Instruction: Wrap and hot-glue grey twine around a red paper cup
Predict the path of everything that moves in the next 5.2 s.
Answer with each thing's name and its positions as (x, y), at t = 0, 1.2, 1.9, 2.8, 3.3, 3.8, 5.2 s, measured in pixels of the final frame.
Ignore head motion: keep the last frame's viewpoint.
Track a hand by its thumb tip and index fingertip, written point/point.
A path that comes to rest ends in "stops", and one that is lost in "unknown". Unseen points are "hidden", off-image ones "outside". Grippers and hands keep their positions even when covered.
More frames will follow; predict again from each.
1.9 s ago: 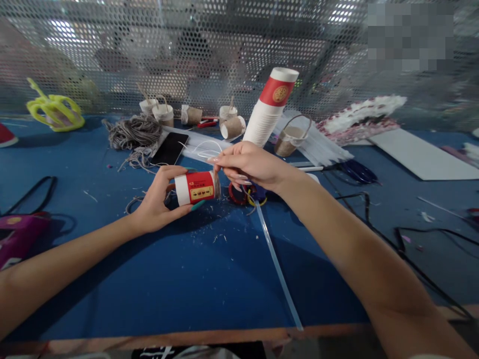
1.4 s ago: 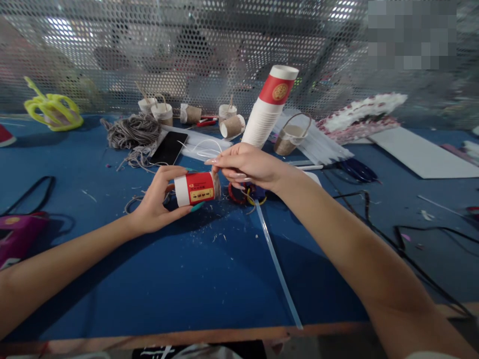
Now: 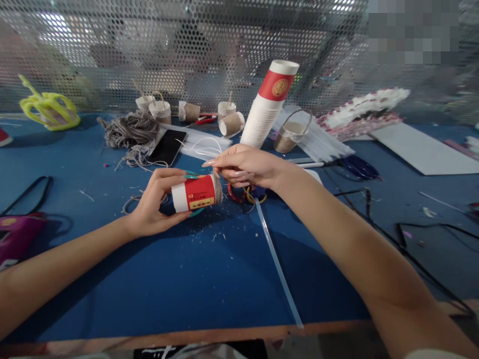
red and white paper cup: (195, 193) (197, 197) (198, 198) (191, 179) (192, 179) (191, 180) (196, 188)
strand of grey twine: (217, 183) (218, 186) (219, 187) (210, 158) (220, 169) (226, 201) (230, 201)
blue hot glue gun: (258, 192) (258, 192) (258, 192) (258, 192) (258, 192) (258, 192) (280, 180)
left hand: (191, 210)/(187, 181) (190, 210)/(187, 187) (190, 213)/(189, 186) (189, 195)/(180, 168) (187, 195)/(182, 166) (190, 195)/(180, 166) (182, 199)/(196, 196)
right hand: (207, 164)/(221, 174) (205, 168)/(221, 177) (207, 169)/(221, 179) (219, 149)/(230, 150) (224, 185)/(225, 168) unknown

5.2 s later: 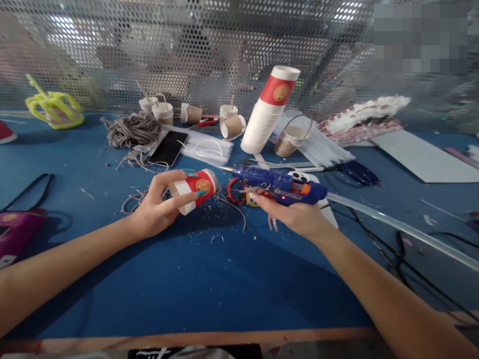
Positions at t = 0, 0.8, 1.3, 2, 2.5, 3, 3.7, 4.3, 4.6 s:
blue hot glue gun: (278, 183) (262, 194) (261, 193) (261, 194) (261, 193) (258, 194) (267, 176) (261, 197) (261, 197)
left hand: (181, 200)/(195, 197) (185, 202)/(198, 201) (187, 204)/(199, 202) (181, 197)/(195, 197) (183, 196)/(192, 194) (185, 195)/(190, 190) (185, 194)/(186, 178) (188, 200)/(187, 181) (188, 202)/(188, 182)
right hand: (253, 194)/(254, 190) (248, 200)/(255, 204) (249, 200)/(255, 203) (250, 202)/(259, 208) (251, 204)/(259, 209) (249, 206)/(256, 211) (258, 187)/(273, 178) (275, 200)/(272, 176) (250, 190)/(233, 179)

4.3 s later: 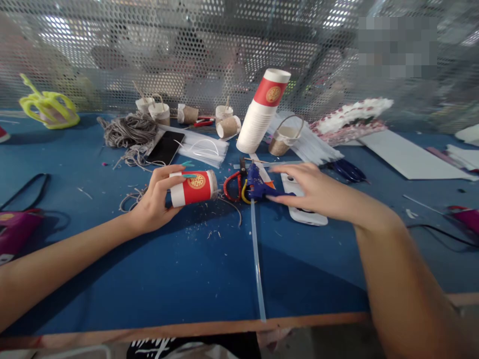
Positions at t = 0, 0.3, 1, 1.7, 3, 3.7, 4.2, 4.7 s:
strand of grey twine: (227, 201) (227, 201) (221, 205) (213, 171) (213, 178) (215, 180) (216, 183) (217, 185)
left hand: (186, 197)/(184, 178) (185, 199)/(185, 179) (183, 202)/(191, 183) (185, 201)/(181, 168) (187, 206)/(187, 169) (187, 205)/(190, 172) (187, 204)/(192, 176) (186, 202)/(193, 184)
right hand: (269, 196)/(266, 174) (244, 185)/(229, 176) (231, 201)/(239, 224) (205, 162)/(232, 170) (196, 167)/(221, 178) (197, 167)/(221, 179) (198, 169)/(220, 179) (202, 170)/(222, 177)

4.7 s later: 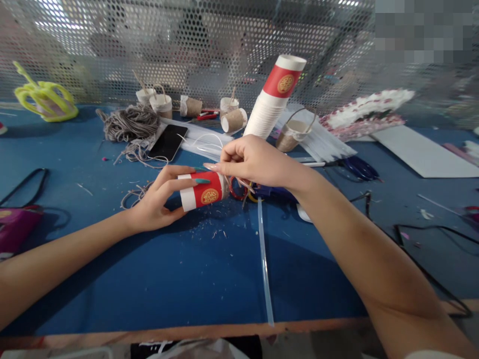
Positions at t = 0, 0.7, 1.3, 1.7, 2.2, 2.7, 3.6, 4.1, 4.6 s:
red and white paper cup: (203, 190) (204, 196) (203, 197) (203, 198) (203, 198) (194, 179) stops
strand of grey twine: (224, 183) (225, 186) (225, 188) (225, 189) (225, 187) (219, 168) (215, 175) stops
left hand: (190, 201)/(198, 182) (194, 208)/(199, 193) (192, 210)/(196, 198) (193, 210)/(194, 198) (192, 210)/(194, 197) (188, 200)/(185, 165) stops
right hand: (208, 168)/(229, 175) (207, 173)/(230, 173) (205, 174)/(231, 175) (204, 174)/(232, 172) (204, 171)/(233, 168) (224, 158)/(241, 168) (221, 182)/(227, 184) (219, 178)/(227, 184) (226, 187)/(216, 169)

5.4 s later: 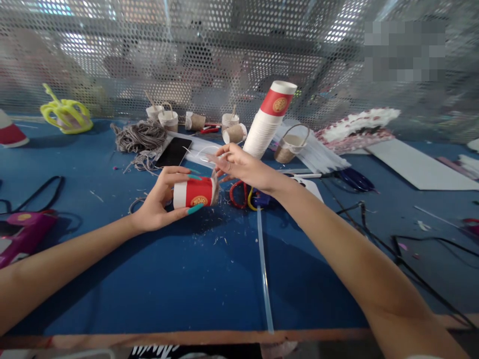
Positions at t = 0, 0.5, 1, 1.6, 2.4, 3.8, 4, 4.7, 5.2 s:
red and white paper cup: (195, 193) (196, 191) (194, 182) (179, 171) (195, 183) (199, 190) stops
strand of grey twine: (216, 183) (228, 191) (231, 189) (218, 170) (223, 191) (221, 194) stops
blue hot glue gun: (263, 198) (263, 198) (263, 198) (263, 198) (271, 186) (258, 203) stops
left hand: (193, 209)/(189, 181) (192, 205)/(193, 179) (191, 197)/(190, 171) (185, 189)/(165, 162) (192, 201)/(185, 173) (195, 203)/(195, 185) (196, 203)/(195, 186) (195, 203)/(194, 185) (194, 203)/(192, 181)
right hand: (210, 163)/(216, 159) (239, 136)/(236, 157) unknown

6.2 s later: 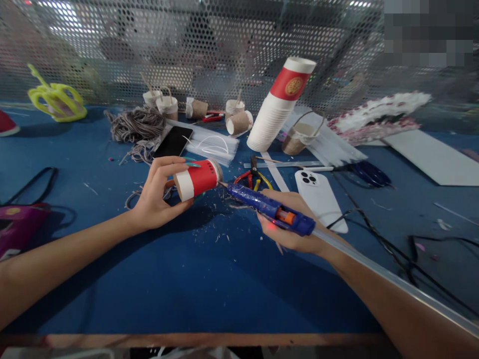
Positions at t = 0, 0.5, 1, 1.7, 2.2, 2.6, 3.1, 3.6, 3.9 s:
strand of grey twine: (221, 179) (220, 178) (223, 185) (226, 186) (226, 188) (221, 174) (224, 170) (221, 171) (224, 174)
blue hot glue gun: (268, 205) (267, 207) (278, 178) (275, 184) stops
right hand: (259, 218)/(268, 221) (259, 218)/(267, 221) (265, 190)/(281, 186) (294, 174)/(284, 162) (241, 178)/(232, 198) (228, 171)/(253, 179) (218, 162)/(244, 173) stops

